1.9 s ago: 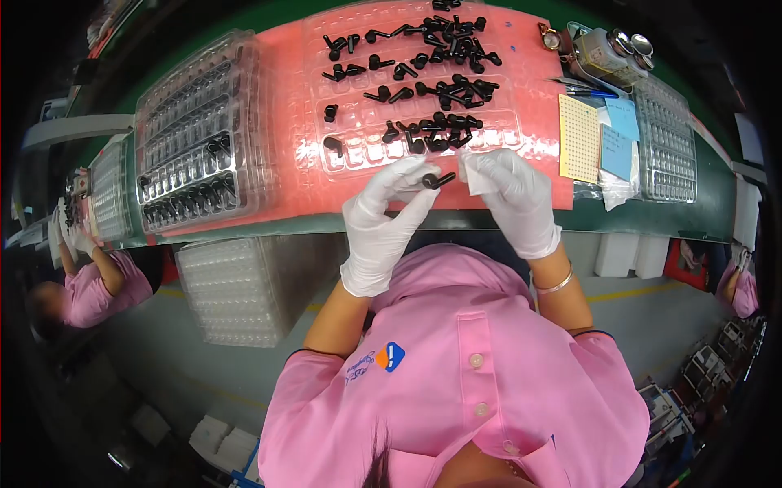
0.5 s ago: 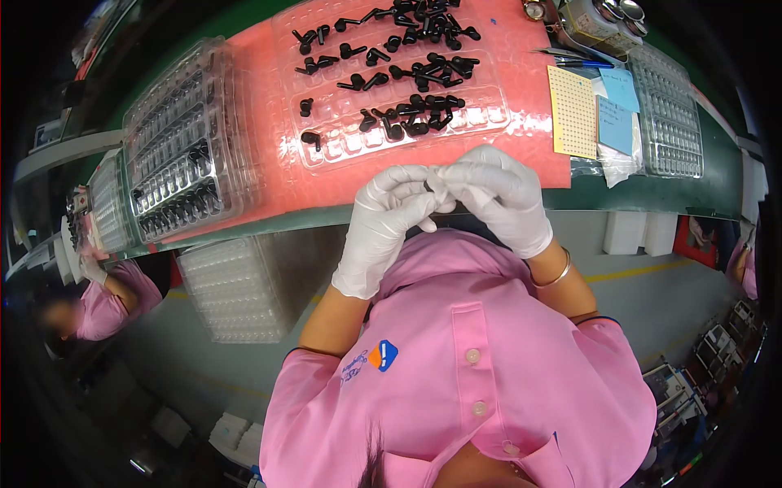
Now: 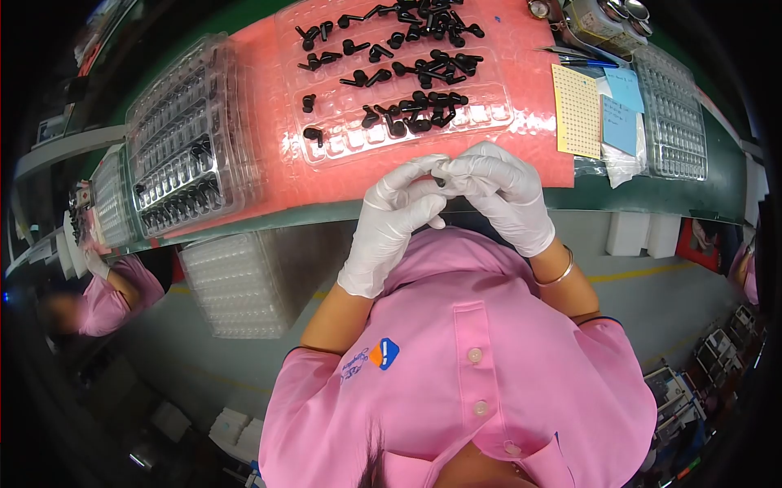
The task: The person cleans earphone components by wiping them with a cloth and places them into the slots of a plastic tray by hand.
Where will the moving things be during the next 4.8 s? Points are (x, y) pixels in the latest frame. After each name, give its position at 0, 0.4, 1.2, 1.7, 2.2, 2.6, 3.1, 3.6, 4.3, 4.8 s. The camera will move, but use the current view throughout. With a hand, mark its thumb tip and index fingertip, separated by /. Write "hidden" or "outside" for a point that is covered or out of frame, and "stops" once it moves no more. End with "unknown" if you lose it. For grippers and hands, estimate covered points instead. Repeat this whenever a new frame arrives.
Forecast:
white wiping cloth: (457, 181) (476, 161) (459, 187) (465, 168) (445, 174) (453, 165) (476, 180) (458, 188) (453, 176) (480, 149)
black earbud: (440, 182) (443, 182) (437, 164) (431, 170) (429, 177) (446, 181) (443, 176) (448, 195) (437, 170) (161, 169)
left hand: (439, 198)/(438, 157) (445, 202)/(427, 147) (433, 184)/(429, 149) (413, 180)/(424, 167) (423, 182)/(423, 157) (439, 198)/(432, 170) (437, 193)/(427, 158) (447, 204)/(434, 153) (418, 174)/(442, 159) (172, 181)/(156, 169)
right hand: (454, 187)/(442, 166) (467, 168)/(457, 148) (460, 187)/(450, 166) (463, 175)/(452, 153) (459, 180)/(445, 160) (466, 176)/(455, 162) (457, 185)/(451, 175) (456, 181)/(450, 184) (474, 180)/(465, 160) (486, 152)/(479, 141)

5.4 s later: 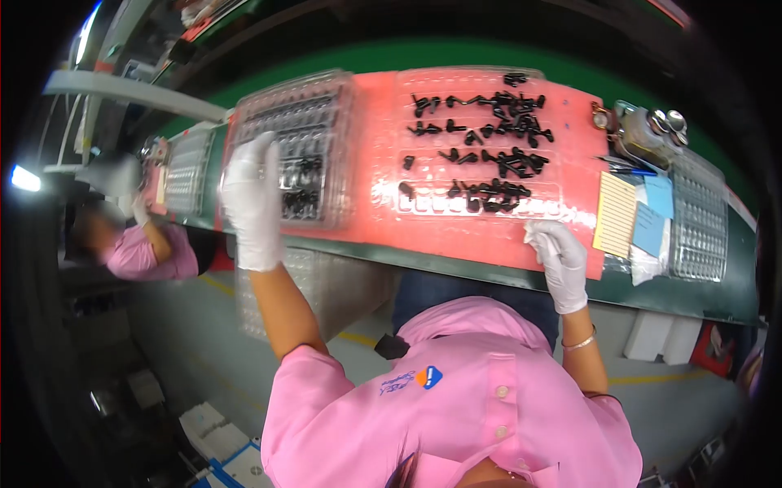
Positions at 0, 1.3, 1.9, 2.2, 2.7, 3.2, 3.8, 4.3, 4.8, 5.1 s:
white wiping cloth: (533, 234) (530, 241) (500, 277) (500, 280) (519, 250) (523, 248) (523, 261) (506, 279) (512, 252) (514, 254)
black earbud: (472, 135) (500, 245) (494, 243) (498, 244) (500, 257) (503, 257) (496, 257) (498, 247) (492, 246) (488, 247)
left hand: (279, 151)/(272, 137) (494, 255)/(492, 224) (485, 253)/(489, 222) (492, 255)/(492, 219) (497, 261)/(504, 237) (499, 276)/(499, 226) (501, 273)/(496, 224) (483, 244)/(491, 235) (483, 248)/(489, 232) (482, 248)/(486, 228)
right hand: (534, 238)/(531, 228) (528, 244)/(524, 228) (501, 265)/(495, 253) (503, 263)/(499, 248) (525, 254)/(524, 237) (520, 246)/(515, 234) (516, 253)/(515, 239) (517, 261)/(515, 245) (513, 253)/(506, 238) (505, 259)/(498, 244)

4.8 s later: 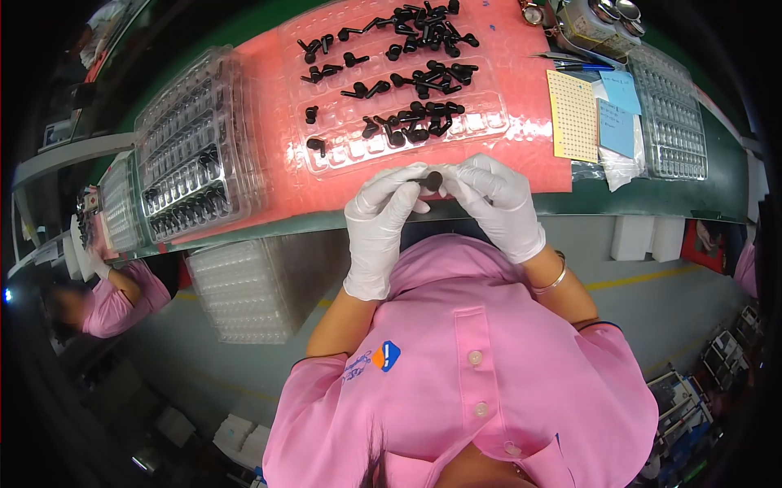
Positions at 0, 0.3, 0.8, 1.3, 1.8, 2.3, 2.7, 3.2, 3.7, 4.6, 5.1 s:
white wiping cloth: (455, 183) (458, 185) (462, 180) (461, 184) (459, 189) (484, 181) (457, 171) (515, 154) (502, 147) (606, 6) (494, 103)
black earbud: (430, 181) (426, 183) (441, 185) (437, 186) (439, 196) (428, 172) (415, 190) (152, 194) hidden hidden hidden
black earbud: (353, 60) (353, 60) (353, 60) (353, 60) (353, 60) (353, 60) (353, 60) (353, 60) (353, 60) (373, 123) (421, 149)
left hand: (416, 187)/(421, 166) (416, 187)/(414, 163) (440, 207)/(426, 178) (436, 204)/(422, 167) (433, 205)/(420, 164) (418, 177)/(426, 153) (381, 193)/(399, 167) (150, 195)/(145, 192) (288, 94)/(282, 76) (375, 132)/(372, 109) (417, 166)/(403, 133)
right hand: (456, 183)/(443, 167) (449, 192)/(435, 177) (460, 183)/(453, 166) (448, 190)/(443, 177) (444, 188)/(439, 185) (464, 179)/(453, 169) (458, 171)/(447, 158) (519, 143)/(508, 130) (506, 147)/(499, 132) (613, 13)/(611, 5) (512, 112)/(502, 89)

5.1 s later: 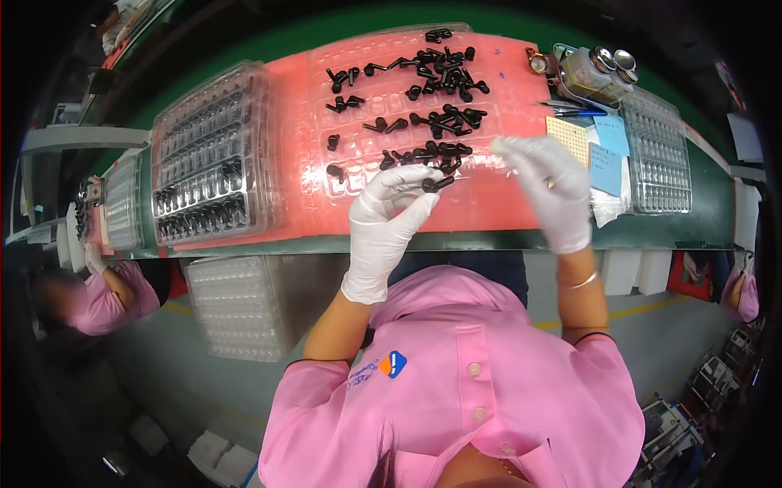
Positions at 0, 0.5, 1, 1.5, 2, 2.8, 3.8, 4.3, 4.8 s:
white wiping cloth: (502, 149) (449, 190) (428, 202) (472, 179) (458, 200) (451, 198) (459, 190) (446, 197) (454, 196)
black earbud: (435, 184) (438, 200) (434, 179) (439, 196) (444, 209) (446, 213) (439, 201) (440, 209) (453, 208)
left hand: (431, 199)/(422, 169) (431, 209)/(421, 176) (427, 206)/(419, 172) (437, 211)/(434, 185) (441, 218)/(439, 193) (449, 228)/(437, 179) (419, 200)/(436, 192) (427, 207)/(431, 188) (441, 224)/(440, 203)
right hand: (516, 157)/(511, 137) (464, 198)/(454, 182) (443, 217)/(429, 198) (475, 198)/(468, 178) (470, 209)/(463, 193) (466, 209)/(459, 195) (468, 203)/(459, 187) (458, 206)/(453, 189) (465, 210)/(459, 192)

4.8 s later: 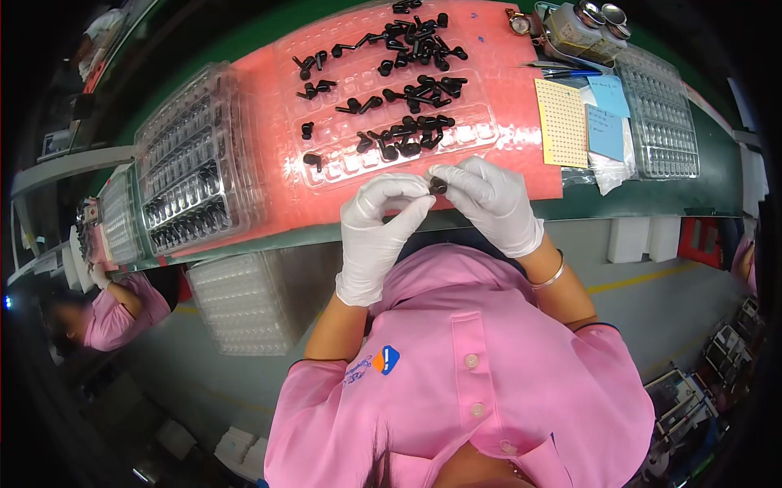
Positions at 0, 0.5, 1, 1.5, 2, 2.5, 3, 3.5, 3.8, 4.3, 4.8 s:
white wiping cloth: (437, 172) (445, 183) (455, 187) (454, 187) (451, 183) (456, 193) (440, 180) (442, 175) (449, 168) (446, 170) (448, 175)
black earbud: (437, 185) (436, 184) (438, 187) (435, 187) (423, 184) (437, 200) (422, 187) (418, 190) (181, 201) (162, 205) hidden
left hand: (425, 204)/(420, 182) (435, 201)/(427, 167) (436, 207)/(424, 168) (432, 202)/(430, 169) (422, 200)/(422, 166) (431, 206)/(423, 158) (413, 190)/(418, 152) (390, 196)/(410, 168) (189, 210)/(179, 194) (162, 200)/(156, 196) (302, 72)/(289, 68)
right hand: (451, 186)/(442, 168) (446, 183)/(443, 177) (451, 186)/(447, 181) (445, 188)/(446, 180) (441, 187)/(443, 176) (448, 199)/(437, 194) (448, 189)/(441, 177) (447, 186)/(438, 172) (457, 176)/(452, 160) (457, 177)/(451, 162) (460, 181)/(452, 168)

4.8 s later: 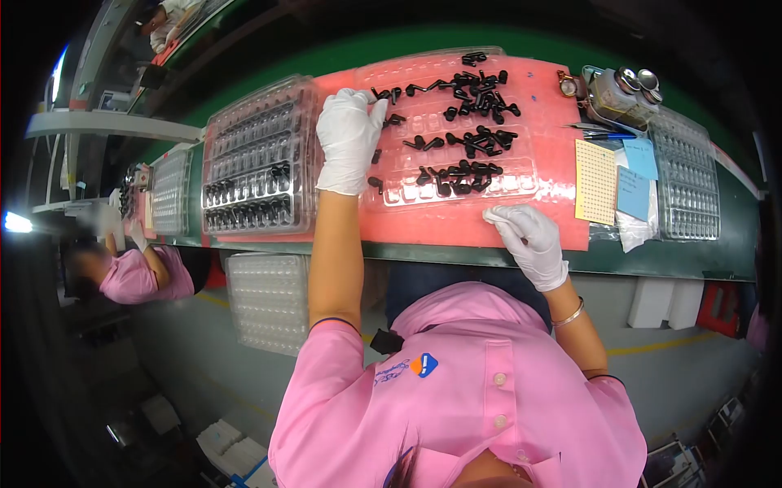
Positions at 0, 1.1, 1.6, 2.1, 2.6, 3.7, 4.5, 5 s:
white wiping cloth: (491, 216) (624, 79) (470, 205) (490, 201) (468, 231) (488, 212) (475, 217) (471, 223)
black earbud: (380, 95) (461, 218) (466, 215) (472, 213) (473, 215) (474, 225) (475, 217) (476, 211)
left hand: (379, 103)/(368, 97) (456, 228)/(456, 202) (471, 219)/(463, 189) (464, 222)/(462, 193) (463, 223)/(458, 195) (467, 230)/(470, 208) (477, 233)/(473, 195) (458, 212)/(472, 198)
right hand: (500, 222)/(495, 210) (632, 84)/(631, 75) (489, 211)/(487, 194) (499, 215)/(490, 199) (479, 237)/(469, 223) (495, 220)/(490, 203) (488, 227)/(486, 212) (492, 229)/(482, 213)

